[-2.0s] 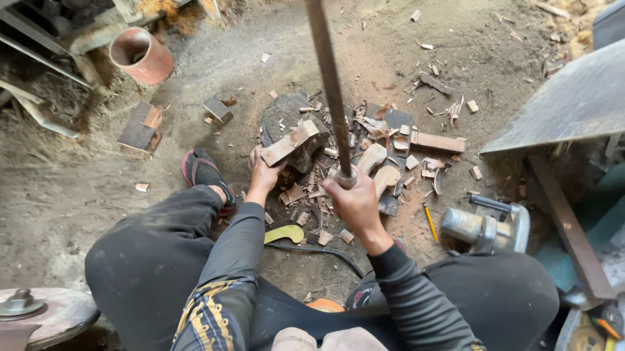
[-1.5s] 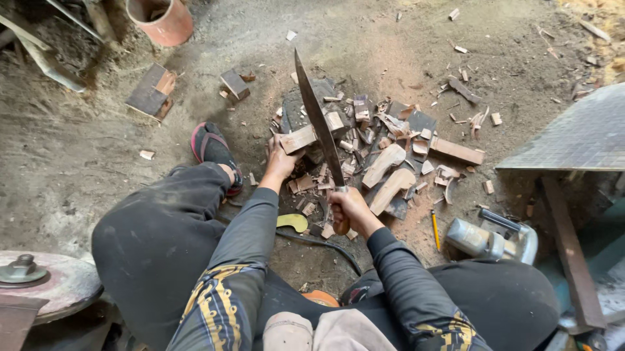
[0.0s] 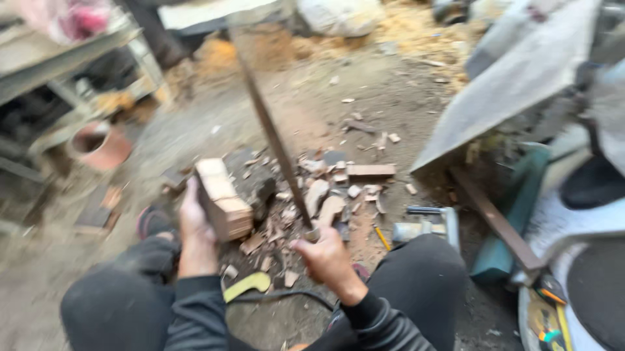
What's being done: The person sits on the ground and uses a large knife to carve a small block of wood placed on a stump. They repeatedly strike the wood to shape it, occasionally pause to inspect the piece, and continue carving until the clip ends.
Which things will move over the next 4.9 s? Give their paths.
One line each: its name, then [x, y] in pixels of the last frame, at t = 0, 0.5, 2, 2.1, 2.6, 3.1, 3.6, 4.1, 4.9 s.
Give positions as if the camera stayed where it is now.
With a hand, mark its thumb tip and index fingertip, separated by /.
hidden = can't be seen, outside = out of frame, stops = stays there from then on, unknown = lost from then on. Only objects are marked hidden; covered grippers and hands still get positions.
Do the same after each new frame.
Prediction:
large knife with wooden handle: [276, 146] [289, 157] [267, 188] [267, 186] [254, 180] [242, 177] [226, 174] [244, 186] [238, 186]
partly carved wood block with dark sides: [224, 199] [235, 215] [208, 196] [209, 196] [225, 184] [242, 189] [249, 182] [250, 183] [245, 181]
left hand: [192, 181]/[206, 172] [223, 205]/[235, 207] [179, 176]/[191, 189] [185, 178]/[192, 187] [222, 197]/[203, 190] [242, 205]/[216, 198] [242, 209]/[225, 195] [240, 205]/[223, 193] [239, 207]/[216, 193]
right hand: [294, 241]/[301, 245] [299, 241]/[305, 244] [278, 252]/[282, 253] [279, 252]/[283, 254] [274, 249]/[279, 250] [276, 242]/[282, 238] [265, 225]/[267, 219] [279, 219]/[276, 215] [275, 221]/[275, 224]

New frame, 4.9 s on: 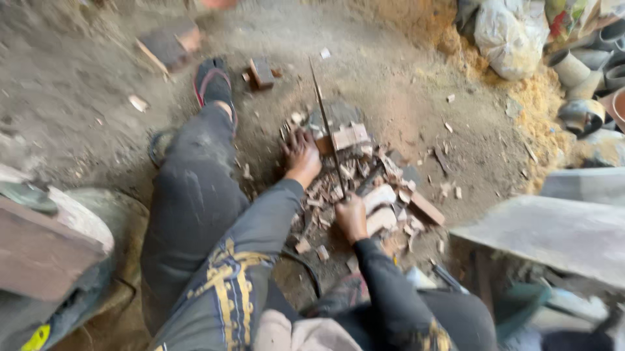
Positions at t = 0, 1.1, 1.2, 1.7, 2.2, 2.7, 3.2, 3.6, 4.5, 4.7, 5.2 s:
large knife with wooden handle: [331, 139] [350, 118] [368, 111] [468, 120] [342, 140] [437, 165] [457, 172] [492, 197] [463, 211] [462, 211] [455, 210]
partly carved wood block with dark sides: [339, 139] [330, 140] [335, 142] [340, 136] [346, 141] [330, 156] [333, 168] [360, 178] [365, 188] stops
left hand: [315, 157]/[304, 127] [325, 151]/[301, 132] [326, 149]/[302, 130] [327, 157]/[313, 133] [324, 152]/[314, 122] [324, 168]/[321, 166] [324, 183]/[321, 177] [340, 201]/[336, 176] [323, 185]/[347, 183] [326, 188]/[348, 185] [321, 207]/[350, 180]
right hand: [338, 196]/[338, 199] [347, 190]/[351, 178] [353, 187]/[357, 177] [390, 191]/[398, 197] [341, 204]/[347, 207] [386, 238]/[396, 248] [397, 248]/[404, 259] [415, 261]/[422, 273] [407, 259]/[412, 269] [406, 258]/[412, 271] [402, 258]/[407, 267]

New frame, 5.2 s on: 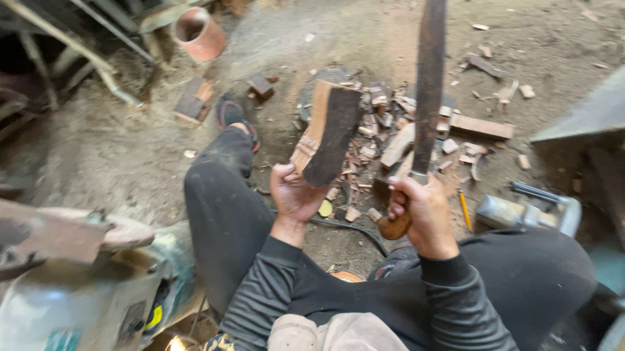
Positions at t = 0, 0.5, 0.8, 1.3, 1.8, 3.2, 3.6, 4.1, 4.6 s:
large knife with wooden handle: [428, 105] [438, 110] [435, 111] [425, 114] [345, 121] [342, 115] [431, 121] [434, 124] [369, 102]
partly carved wood block with dark sides: [325, 134] [341, 160] [339, 158] [333, 92] [319, 105] [326, 108] [364, 113] [343, 92] [325, 107]
left hand: [288, 163]/[313, 130] [312, 169]/[354, 152] [316, 157]/[344, 131] [334, 108]/[324, 82] [306, 117]/[302, 92] [324, 118]/[309, 101] [351, 128]/[340, 100] [336, 104]/[328, 60] [321, 119]/[305, 96]
right hand: [395, 179]/[405, 186] [403, 187]/[411, 191] [402, 188]/[410, 191] [396, 190]/[404, 195] [361, 193]/[367, 183] [346, 178]/[349, 181] [402, 196]/[403, 197] [407, 204]/[419, 192] [370, 185]/[378, 188]

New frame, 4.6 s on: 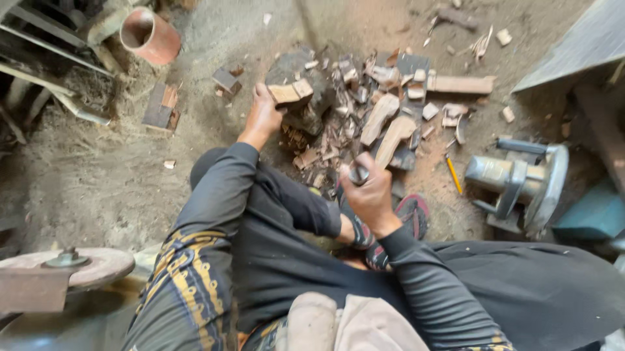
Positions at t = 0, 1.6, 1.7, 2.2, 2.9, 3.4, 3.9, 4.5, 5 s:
large knife with wooden handle: [327, 83] outside outside outside outside outside outside outside outside
partly carved wood block with dark sides: [289, 94] outside outside outside outside outside outside outside outside
left hand: [287, 107]/[265, 86] outside outside outside outside outside outside outside outside
right hand: [344, 170]/[353, 171] outside outside outside outside outside outside outside outside

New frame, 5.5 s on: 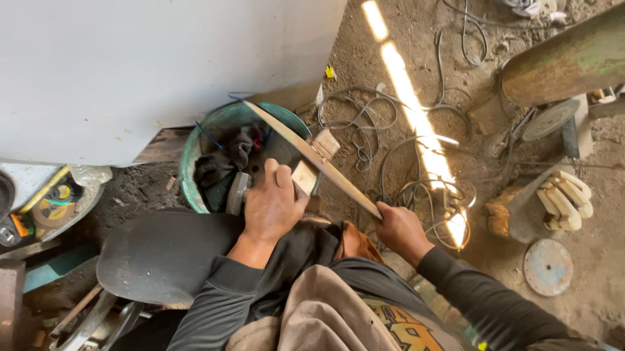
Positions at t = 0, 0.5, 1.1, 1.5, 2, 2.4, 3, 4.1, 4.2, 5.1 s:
large knife with wooden handle: [322, 164] [314, 164] [321, 162] [325, 165] [379, 137] [342, 165] [333, 168] outside outside outside
partly carved wood block with dark sides: [313, 162] [314, 162] [313, 164] [314, 162] [298, 165] [293, 173] [295, 169] outside outside outside
left hand: [304, 188]/[285, 176] [310, 196]/[287, 178] [308, 197]/[287, 177] [309, 195]/[286, 177] [286, 185]/[266, 178] [283, 191]/[267, 181] [286, 193]/[268, 185] outside outside outside
right hand: [375, 217]/[381, 218] [368, 227]/[378, 229] [368, 226]/[375, 232] [373, 217]/[376, 216] [387, 209]/[388, 230] [377, 219]/[389, 239] [366, 215]/[382, 234] outside/[203, 333] outside outside

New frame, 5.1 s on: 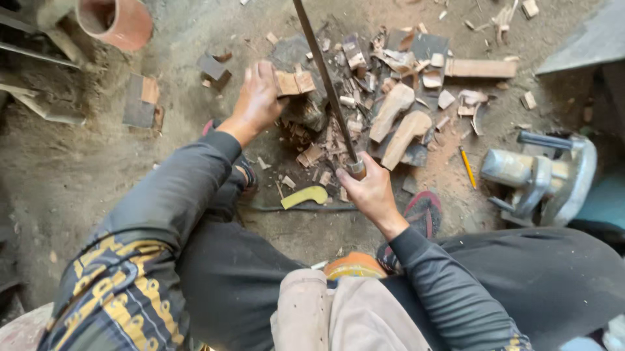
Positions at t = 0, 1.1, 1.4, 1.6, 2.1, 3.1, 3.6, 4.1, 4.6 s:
large knife with wooden handle: [327, 86] [287, 84] [294, 69] [285, 64] outside [281, 77] [262, 47] [292, 77] [315, 46]
partly carved wood block with dark sides: [292, 83] [286, 78] [286, 72] [293, 69] [294, 70] [290, 77] [289, 74] [288, 78] [269, 77]
left hand: [283, 99]/[269, 71] [277, 97]/[257, 75] [277, 93]/[263, 66] [281, 87]/[256, 57] [294, 89]/[267, 68] [282, 106]/[258, 81] [289, 96]/[264, 78] [285, 99]/[260, 81] [282, 88]/[262, 91]
right hand: [343, 172]/[347, 166] [329, 144]/[332, 144] [332, 147]/[341, 146] [330, 133]/[335, 134] [333, 120]/[343, 130] [331, 128]/[330, 124] [320, 127]/[324, 130] [342, 132]/[345, 129] [354, 162]/[367, 168]

